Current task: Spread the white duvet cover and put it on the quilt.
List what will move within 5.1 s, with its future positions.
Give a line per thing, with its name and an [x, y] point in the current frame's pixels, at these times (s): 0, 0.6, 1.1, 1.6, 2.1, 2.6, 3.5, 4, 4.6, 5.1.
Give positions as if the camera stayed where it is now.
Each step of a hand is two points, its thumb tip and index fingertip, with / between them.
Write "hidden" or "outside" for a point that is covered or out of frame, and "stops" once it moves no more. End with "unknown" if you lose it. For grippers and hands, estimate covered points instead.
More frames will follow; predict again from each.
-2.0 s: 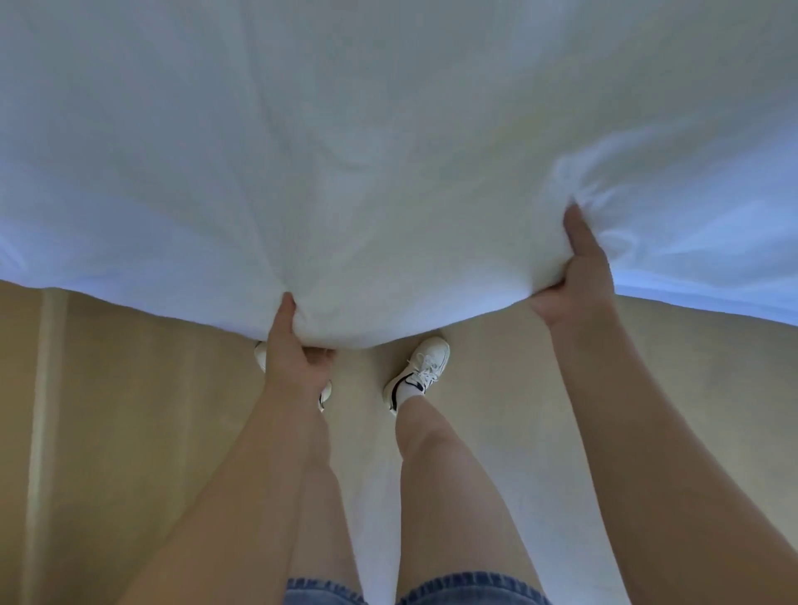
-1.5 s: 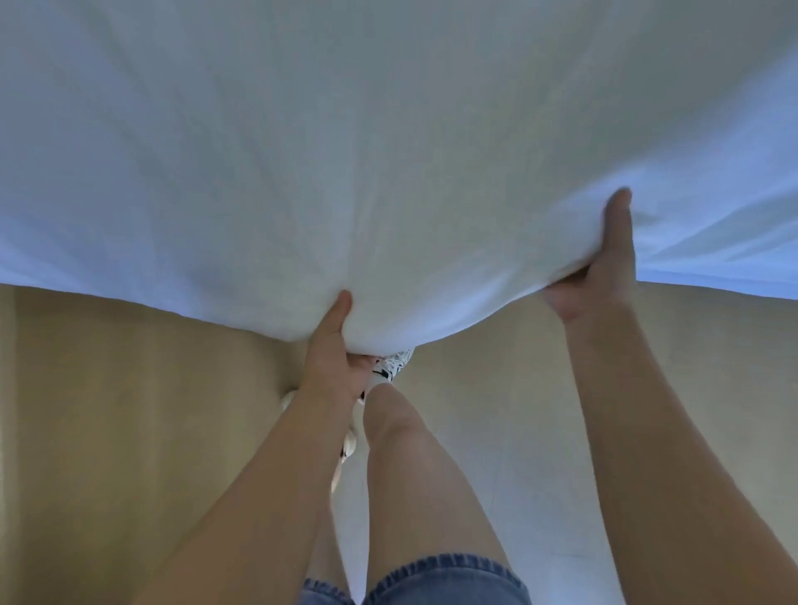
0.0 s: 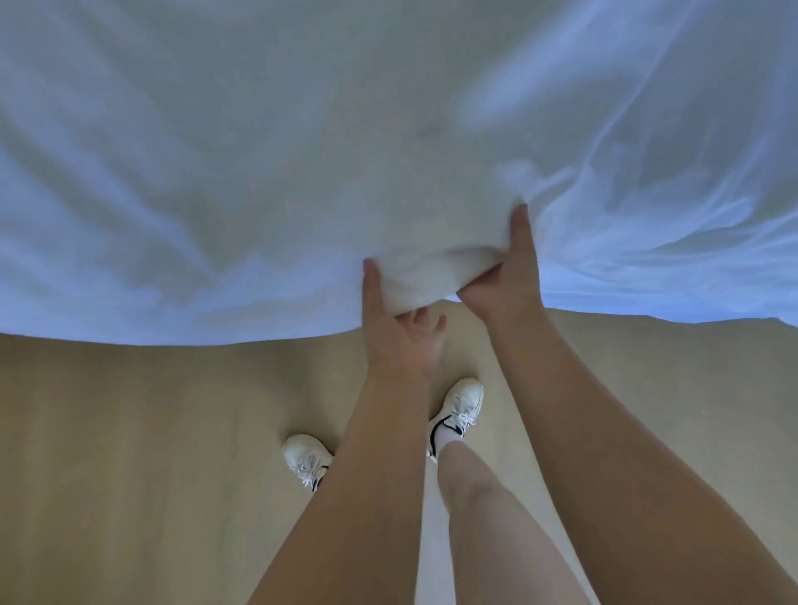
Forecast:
white quilt in duvet cover: [393, 156] [537, 125] [575, 160] [573, 191] [524, 202] [536, 173] outside [754, 157] [795, 189] [772, 204]
left hand: [386, 252]/[413, 254] [444, 180]/[454, 195] [488, 292]/[491, 282] [498, 325]/[487, 329] [460, 339]/[463, 324] [558, 298]/[536, 321] outside outside/[790, 333] outside outside
right hand: [511, 202]/[465, 204] [676, 131]/[650, 137] [733, 253]/[702, 249] [646, 321]/[595, 314] [580, 326]/[560, 331] [697, 288]/[674, 291] outside outside outside outside

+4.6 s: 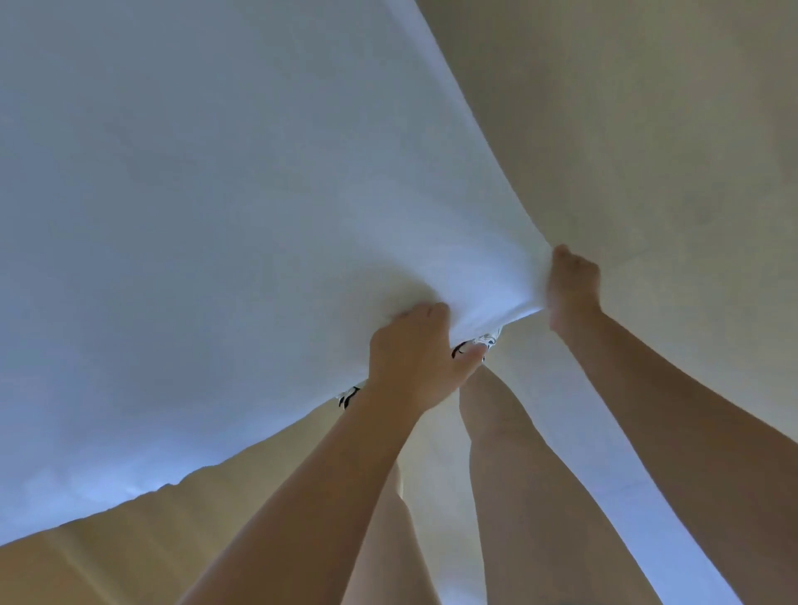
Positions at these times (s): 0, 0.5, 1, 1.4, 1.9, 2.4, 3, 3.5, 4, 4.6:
white quilt in duvet cover: [231, 225] [249, 234] [179, 215] [120, 170] [98, 97] outside outside outside outside outside
left hand: [479, 330]/[443, 326] [410, 306]/[418, 314] [419, 274]/[413, 273] [334, 148]/[319, 137] [288, 25]/[255, 21] outside outside outside outside outside
right hand: [560, 247]/[552, 264] [506, 251]/[494, 266] [444, 165]/[433, 195] [416, 95]/[418, 144] outside outside outside outside outside outside

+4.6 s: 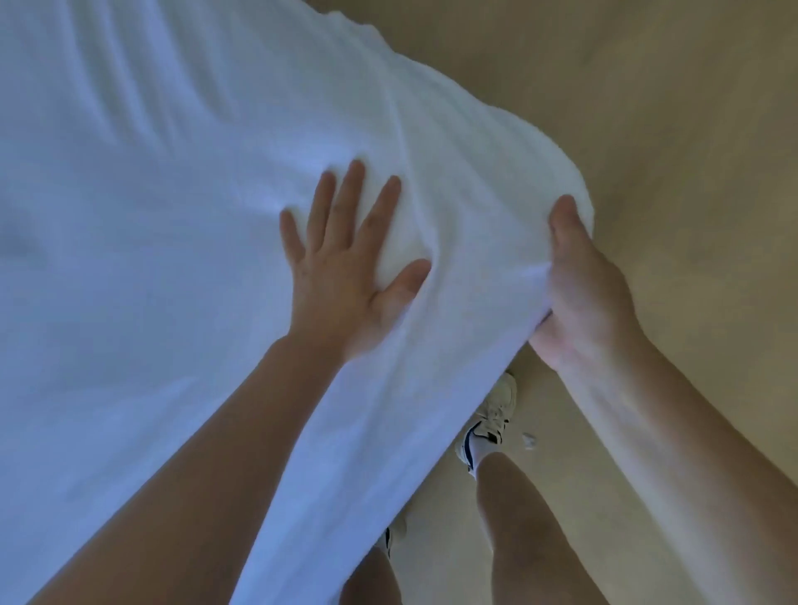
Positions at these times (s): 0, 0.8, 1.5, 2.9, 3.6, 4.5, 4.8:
white quilt in duvet cover: [249, 268] [269, 197] [245, 197] [244, 293] [278, 301] [268, 454] [221, 516]
left hand: [434, 254]/[393, 185] [452, 200]/[432, 156] [447, 198]/[422, 184] [442, 168]/[348, 125] [444, 157]/[351, 114] [360, 491]/[353, 471] [286, 572]/[286, 528]
right hand: [541, 217]/[506, 227] [536, 188]/[542, 200] [495, 195]/[497, 210] [439, 95]/[440, 113] [452, 159]/[460, 160] [389, 387]/[317, 351] [340, 497]/[252, 482]

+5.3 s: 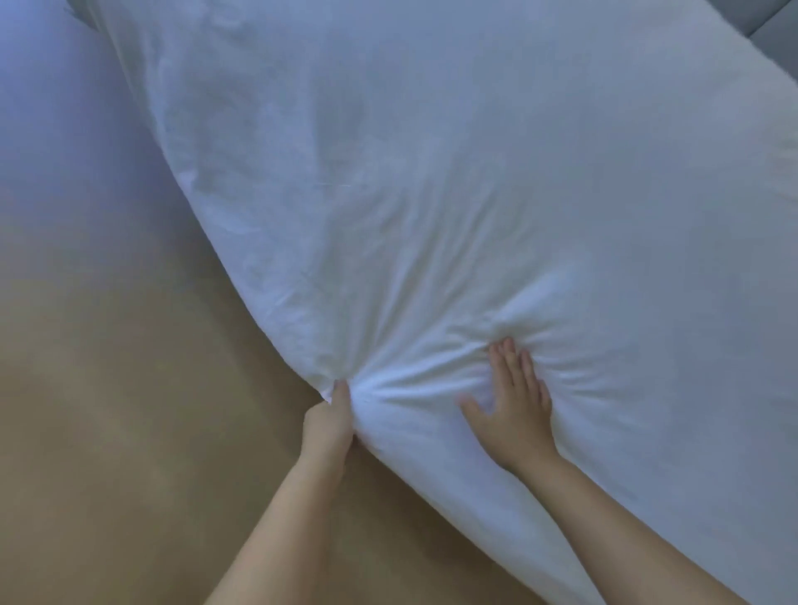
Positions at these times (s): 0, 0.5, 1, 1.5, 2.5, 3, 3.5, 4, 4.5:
white quilt in duvet cover: [499, 256] [455, 89] outside outside outside outside outside outside outside
left hand: [342, 379]/[356, 405] [382, 189]/[375, 160] outside outside outside [139, 16]/[130, 21] outside outside outside
right hand: [461, 383]/[497, 333] [376, 211]/[416, 178] [277, 35]/[305, 23] outside outside outside outside outside outside

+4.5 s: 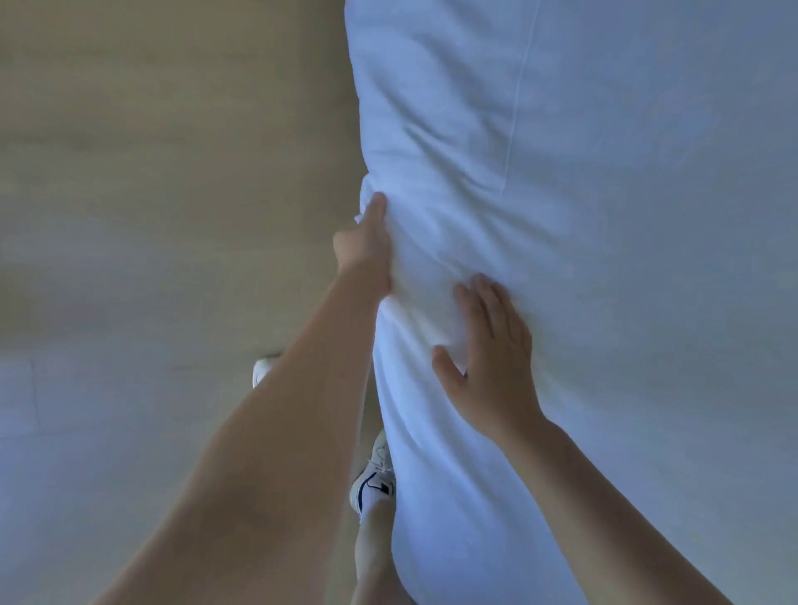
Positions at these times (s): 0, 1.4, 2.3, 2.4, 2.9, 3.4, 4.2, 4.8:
white quilt in duvet cover: [586, 281] outside outside outside outside outside outside outside
left hand: [380, 197]/[384, 221] outside outside outside outside outside outside outside
right hand: [441, 343]/[461, 289] outside outside outside outside outside outside outside

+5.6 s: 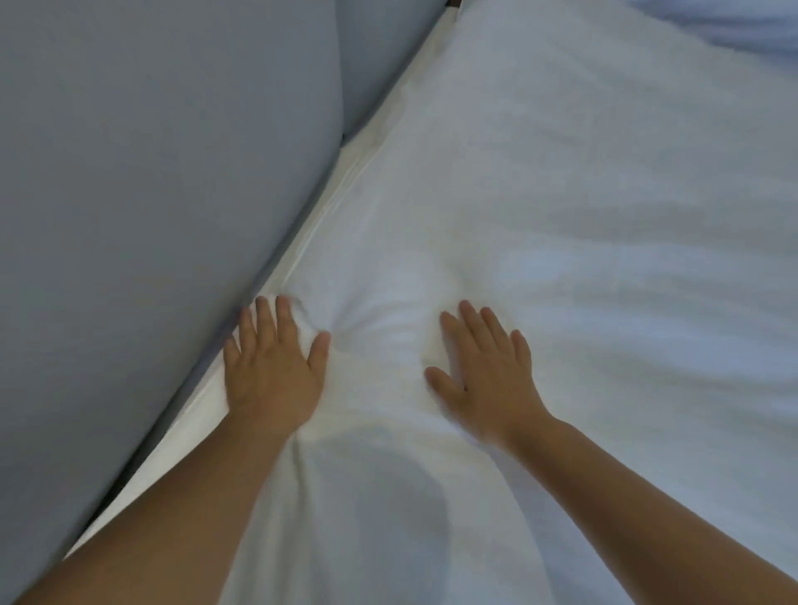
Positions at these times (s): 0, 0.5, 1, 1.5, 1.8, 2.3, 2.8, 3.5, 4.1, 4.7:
white quilt in duvet cover: [536, 312] [529, 213] [552, 152] [538, 161] [522, 188] [520, 252] [508, 386] outside outside outside
left hand: [316, 329]/[279, 293] [408, 193]/[393, 159] [476, 119]/[477, 90] [484, 91]/[497, 57] [468, 154]/[468, 130] [431, 194]/[444, 178] [324, 288]/[349, 259] outside outside unknown
right hand: [435, 368]/[444, 304] [474, 221]/[493, 189] [467, 197]/[479, 188] [471, 197]/[482, 185] [467, 203]/[486, 188] [431, 248]/[445, 222] [352, 385]/[384, 340] outside outside outside

